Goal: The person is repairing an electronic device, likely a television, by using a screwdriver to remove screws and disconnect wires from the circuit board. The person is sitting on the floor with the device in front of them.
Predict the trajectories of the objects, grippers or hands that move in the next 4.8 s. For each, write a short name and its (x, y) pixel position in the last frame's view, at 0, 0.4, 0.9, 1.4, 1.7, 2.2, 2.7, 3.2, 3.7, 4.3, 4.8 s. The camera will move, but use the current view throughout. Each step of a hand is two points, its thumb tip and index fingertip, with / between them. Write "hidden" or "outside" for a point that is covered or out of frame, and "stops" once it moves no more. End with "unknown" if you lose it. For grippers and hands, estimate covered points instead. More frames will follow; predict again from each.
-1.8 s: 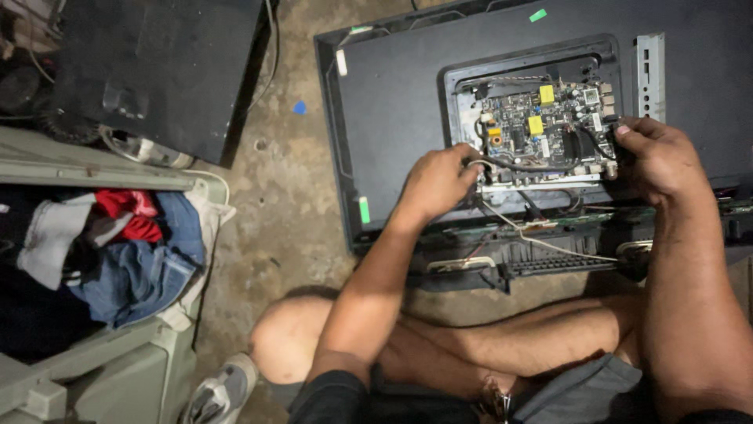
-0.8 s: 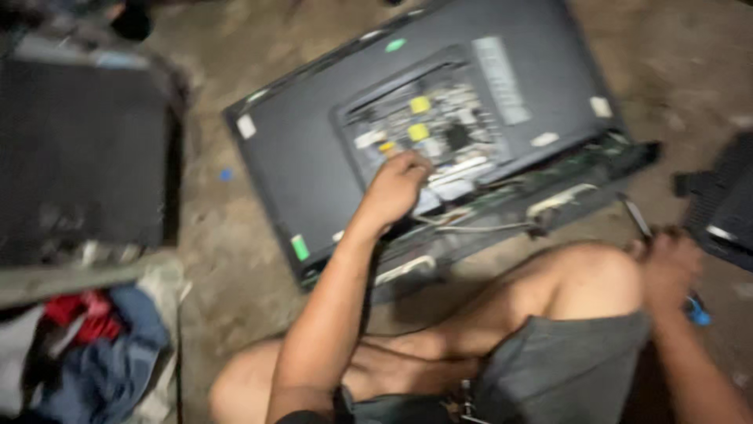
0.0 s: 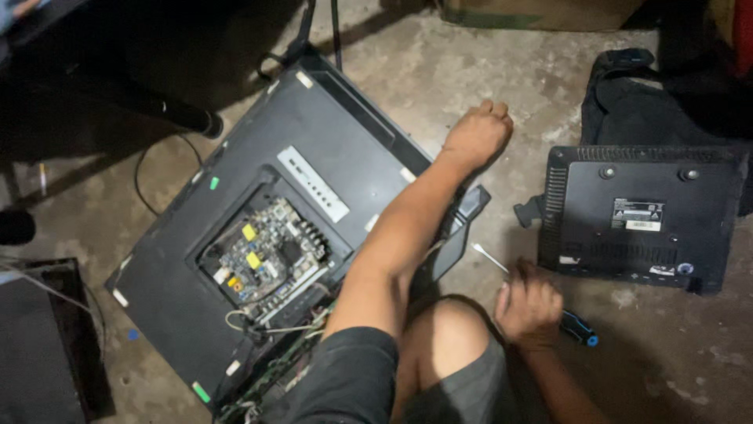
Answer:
screwdriver with blue and black handle: (538, 294) (542, 303) (535, 329) (176, 389) (259, 340) (271, 352) (254, 369) (262, 358) (261, 347) (262, 341) (256, 339)
thin white wire: (261, 330) (261, 330) (261, 330) (261, 330) (261, 330) (261, 330) (261, 330) (261, 388) (258, 384) stops
left hand: (503, 133)/(501, 132) (411, 129)/(381, 77) (175, 345)/(164, 318) (193, 322)/(190, 306) (190, 322)/(190, 309) (197, 330)/(195, 317) (214, 348)/(215, 340) (228, 366)/(228, 357) (227, 362)/(227, 358) (227, 361)/(227, 358) (227, 355)/(227, 354)
right hand: (507, 286)/(517, 265) (511, 286)/(519, 266) (521, 276)/(527, 265) (259, 280)/(254, 232) (296, 287)/(282, 267) (278, 328)/(277, 310) (268, 349)/(262, 344) (279, 372)/(257, 348) (262, 372)/(258, 359) (257, 363)/(259, 355) (252, 361)/(252, 350)

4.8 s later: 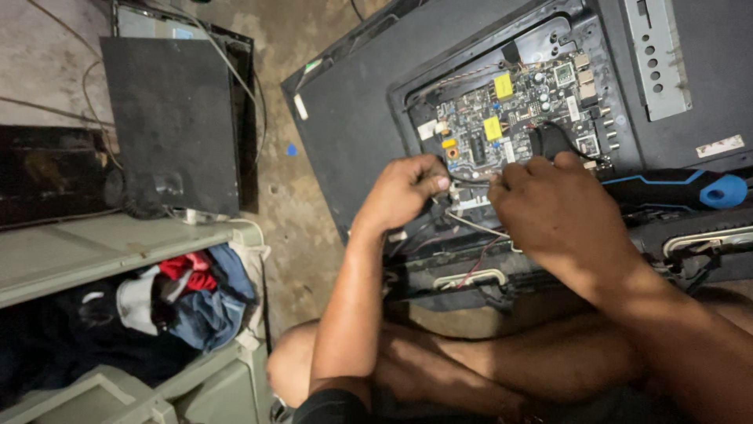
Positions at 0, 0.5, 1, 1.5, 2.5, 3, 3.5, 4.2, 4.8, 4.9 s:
screwdriver with blue and black handle: (600, 186) (602, 187) (592, 183) (599, 171) (611, 190) (599, 205) (614, 277) (588, 302) (648, 183) (623, 179)
thin white wire: (473, 225) (465, 227) (450, 225) (464, 219) (493, 213) (467, 230) (452, 253) (485, 245) (451, 270) (451, 283)
left hand: (446, 182)/(442, 181) (446, 183)/(443, 181) (446, 188)/(448, 175) (448, 189)/(446, 177) (455, 190)/(446, 178) (447, 182)/(449, 168) (461, 181)/(463, 167) (496, 170)/(502, 154) (470, 205)/(477, 195) (468, 222)/(475, 213)
right hand: (511, 205)/(506, 191) (532, 212)/(508, 182) (537, 195)/(509, 167) (527, 199)/(510, 182) (535, 206)/(511, 177) (573, 197)/(580, 180) (581, 220)/(590, 182) (554, 243)/(562, 221) (596, 178)/(589, 158) (572, 180)/(563, 156)

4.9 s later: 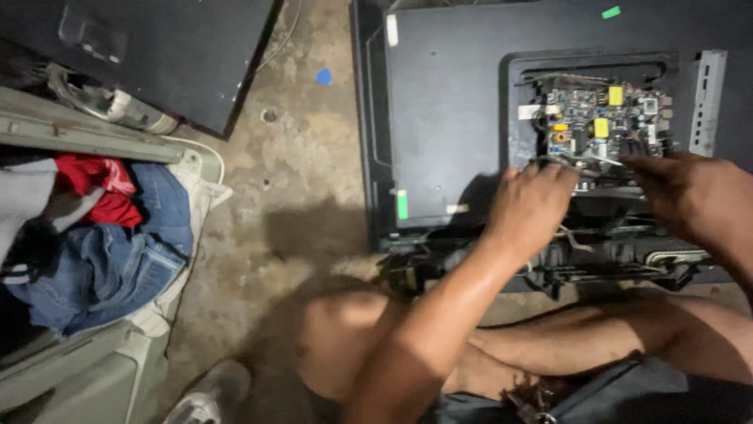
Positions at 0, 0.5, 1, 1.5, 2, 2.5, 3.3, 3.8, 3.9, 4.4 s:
screwdriver with blue and black handle: (688, 183) (687, 162) (670, 186) (657, 176) (654, 171) (662, 170) (687, 187) (664, 226) (641, 227) (674, 186)
thin white wire: (571, 239) (605, 240) hidden hidden hidden (580, 228) (545, 201) (529, 196) (520, 192) (527, 201)
left hand: (560, 191)/(566, 184) (582, 213)/(572, 209) (592, 204)/(578, 201) (596, 206)/(581, 209) (595, 205)/(581, 208) (561, 189)/(553, 170) (542, 156)/(540, 158) (539, 156)/(536, 157) (537, 155)/(535, 157) (531, 155)/(529, 159)
right hand: (641, 176)/(631, 156) (646, 168)/(634, 152) (651, 197)/(643, 184) (625, 186)/(620, 178) (618, 182)/(609, 177) (627, 177)/(618, 158) (627, 192)/(611, 155) (595, 194)/(598, 167) (586, 177)/(600, 155) (610, 171)/(591, 158)

